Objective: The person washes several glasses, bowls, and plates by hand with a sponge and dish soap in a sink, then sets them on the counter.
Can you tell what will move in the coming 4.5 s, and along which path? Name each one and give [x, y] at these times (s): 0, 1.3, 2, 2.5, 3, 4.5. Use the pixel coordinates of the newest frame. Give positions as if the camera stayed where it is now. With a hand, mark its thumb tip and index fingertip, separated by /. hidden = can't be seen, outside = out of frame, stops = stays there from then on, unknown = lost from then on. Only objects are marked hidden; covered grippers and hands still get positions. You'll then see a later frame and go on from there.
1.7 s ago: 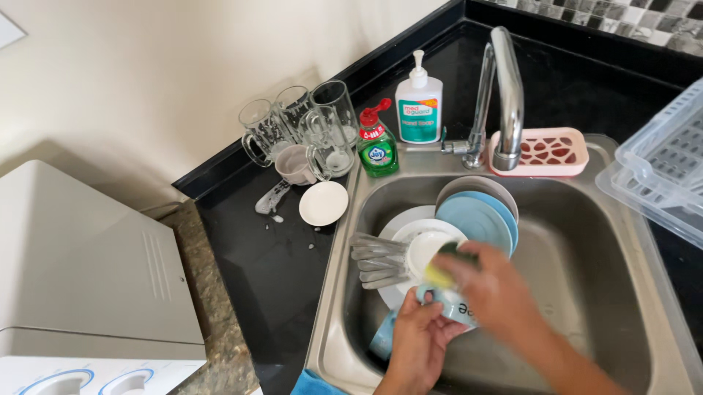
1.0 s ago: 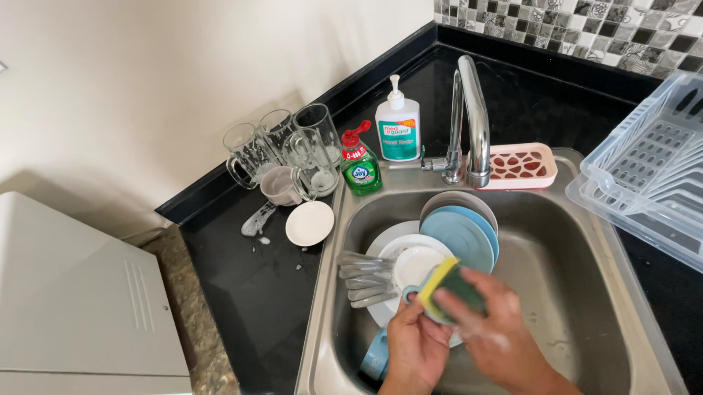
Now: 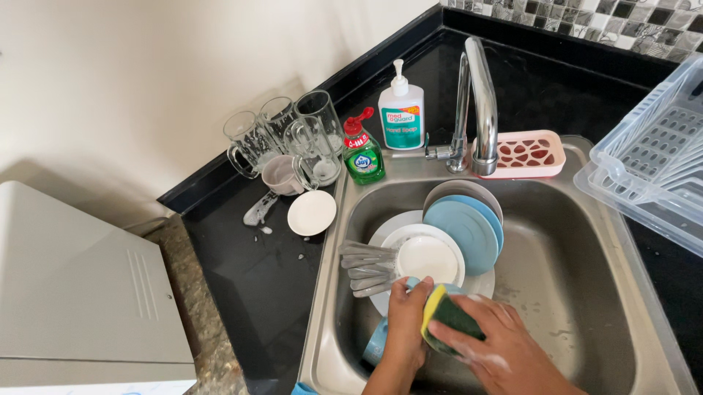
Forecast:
yellow and green sponge: [448, 320] [498, 375] [506, 358] [475, 346] [453, 337] [509, 313]
pale blue mug with lettering: [431, 291] [459, 349] [478, 324] [472, 338] [439, 336] [275, 167]
left hand: [430, 280]/[422, 282] [434, 298]/[466, 315] [456, 292]/[474, 295] [461, 320]/[460, 308] [422, 335]/[449, 317] [387, 326]/[368, 323]
right hand: [471, 341]/[440, 322] [472, 380]/[464, 356] [481, 359]/[470, 334] [483, 369]/[472, 333] [465, 349]/[455, 329] [507, 315]/[504, 290]

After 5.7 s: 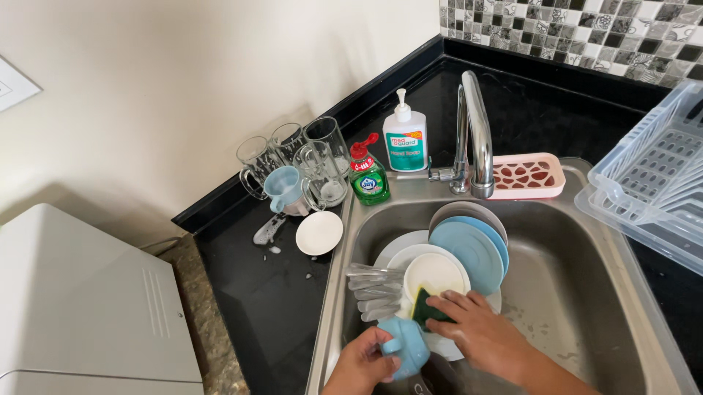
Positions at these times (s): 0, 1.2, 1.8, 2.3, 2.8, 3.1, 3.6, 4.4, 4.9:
yellow and green sponge: [429, 308] [454, 306] [487, 313] [492, 311] [513, 354] [514, 346] [485, 340] [490, 344] [494, 347]
blue mug: [404, 347] [473, 290] [472, 341] [474, 347] [467, 345] [469, 339] [466, 347] [471, 336] [465, 343]
left hand: [399, 355]/[391, 350] [427, 311]/[445, 300] [461, 300]/[454, 303] [465, 305]/[451, 320] [457, 302]/[445, 300] [440, 293]/[461, 307] [453, 305]/[481, 319] [454, 294]/[476, 306] [439, 295]/[469, 305]
right hand: [457, 334]/[429, 325] [464, 340]/[450, 308] [493, 320]/[487, 291] [499, 340]/[478, 307] [507, 339]/[480, 333] [504, 320]/[486, 328] [494, 367]/[486, 344] [484, 363]/[476, 340] [487, 378]/[481, 359]

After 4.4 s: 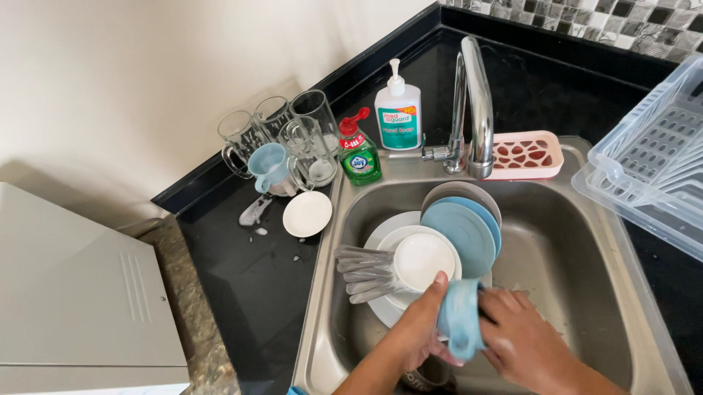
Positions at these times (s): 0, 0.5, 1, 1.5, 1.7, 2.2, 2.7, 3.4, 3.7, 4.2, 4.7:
yellow and green sponge: [480, 324] [483, 326] [499, 374] [502, 304] [505, 303] [496, 310] [500, 297] [503, 295] [486, 291] [415, 260] [465, 264]
blue mug: [461, 317] [456, 323] [461, 324] [375, 287] [288, 202] [263, 153] stops
gray-brown mug: [427, 375] [427, 375] [427, 375] [427, 375] [427, 375] [427, 375] [427, 375] [464, 360] [506, 352] [490, 343] [515, 338]
left hand: [445, 276]/[467, 286] [430, 276]/[460, 285] [469, 320]/[461, 278] [348, 275]/[375, 261] [264, 216]/[274, 201] [260, 168]/[255, 159] [417, 333]/[407, 324] outside/[439, 378] [476, 359]/[489, 356] [508, 369]/[496, 354] [493, 353]/[501, 341]
right hand: [473, 342]/[466, 320] [475, 357]/[470, 338] [466, 354]/[456, 321] [489, 312]/[498, 280] [496, 302]/[502, 281] [490, 309]/[489, 285] [516, 285]/[507, 284] [510, 291]/[501, 278] [483, 296]/[485, 268] [427, 280]/[428, 261] [465, 268]/[455, 237]

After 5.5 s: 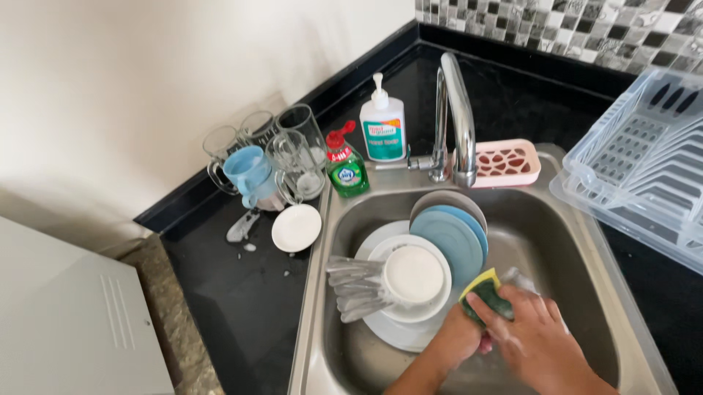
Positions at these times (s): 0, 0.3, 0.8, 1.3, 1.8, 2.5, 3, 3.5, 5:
yellow and green sponge: [485, 297] [493, 266] [504, 318] [512, 291] [459, 278] [461, 350] [456, 297] [413, 301] [438, 311]
gray-brown mug: [516, 287] [492, 290] [457, 266] [463, 298] [439, 295] [461, 298] [429, 308] hidden [237, 155]
left hand: [490, 314]/[495, 325] [470, 304]/[478, 298] [429, 291]/[441, 277] [433, 286]/[450, 262] [405, 282]/[420, 265] [451, 297]/[464, 279] [412, 287]/[415, 274] [431, 312]/[442, 303] [219, 177]/[220, 163]
right hand: [498, 330]/[474, 292] [512, 271]/[499, 263] [526, 299]/[493, 312] [517, 302]/[506, 258] [480, 309]/[459, 288] [446, 329]/[440, 314] [473, 323]/[468, 284] [425, 328]/[407, 300] [447, 339]/[435, 311]

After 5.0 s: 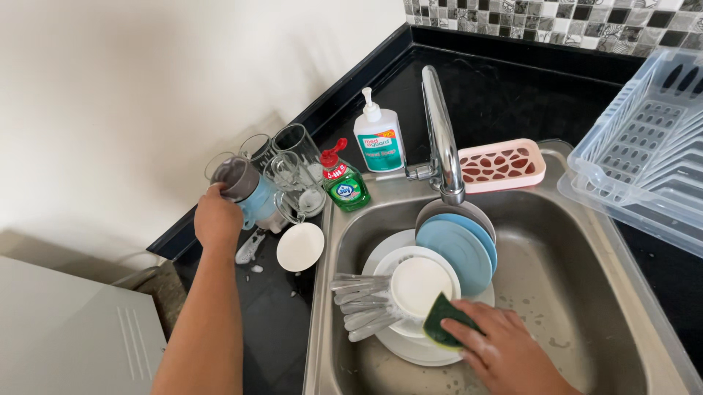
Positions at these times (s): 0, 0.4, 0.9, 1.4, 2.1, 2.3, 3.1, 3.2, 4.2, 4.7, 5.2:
yellow and green sponge: [449, 323] [443, 272] [431, 275] [469, 292] [428, 289] [447, 280] [472, 292] [493, 290] [494, 330] [503, 322] [498, 325]
small white dish: [422, 285] [422, 285] [422, 285] [409, 302] [367, 286] [373, 300] [429, 300] [434, 294] [361, 264] [298, 246] [297, 248]
left hand: [221, 201]/[223, 186] [366, 254]/[359, 244] [402, 275]/[402, 263] [401, 280]/[400, 272] [365, 262]/[361, 253] [362, 269]/[362, 261] [403, 278]/[409, 273] [414, 281]/[417, 273] [339, 265]/[334, 260] [280, 244]/[266, 244] [283, 215]/[284, 202]
right hand: [460, 351]/[446, 323] [452, 296]/[447, 268] [457, 287]/[436, 280] [485, 306]/[466, 287] [449, 302]/[433, 292] [454, 280]/[437, 253] [488, 300]/[466, 281] [494, 292]/[485, 265] [509, 301]/[470, 323] [515, 294]/[484, 315] [510, 299]/[481, 316]

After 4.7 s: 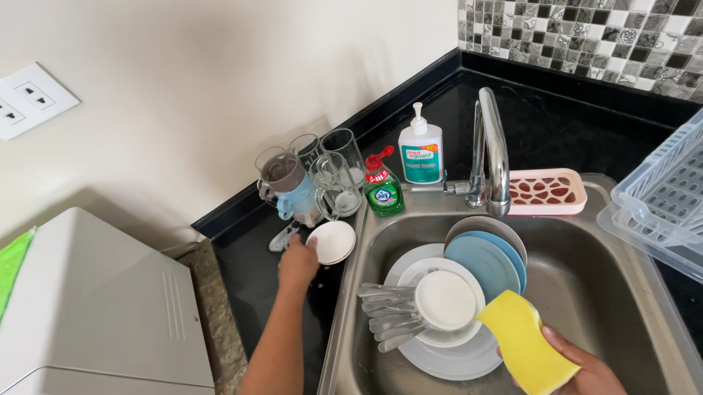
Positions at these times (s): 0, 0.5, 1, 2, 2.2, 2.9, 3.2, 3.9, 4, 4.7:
yellow and green sponge: [526, 342] [520, 346] [523, 339] [463, 299] [457, 295] [470, 318] [523, 327] [500, 373] [487, 378] [485, 307]
small white dish: [446, 300] [446, 300] [440, 298] [401, 308] [385, 313] [478, 345] [468, 342] [483, 326] [469, 315] [482, 338]
left hand: [311, 239]/[298, 237] [318, 212]/[320, 200] [423, 283]/[415, 275] [396, 272]/[394, 263] [386, 275]/[386, 269] [446, 294]/[458, 296] [449, 306]/[454, 300] [466, 290]/[464, 289] [451, 283]/[450, 284] [452, 295]/[460, 302]
right hand: [542, 316]/[507, 333] [536, 321]/[503, 335] [532, 326]/[526, 317] [476, 326]/[463, 300] [473, 308]/[458, 286] [490, 345]/[462, 325] [537, 337]/[511, 309] [511, 337]/[484, 329] [506, 346]/[476, 349] [503, 329]/[480, 311]

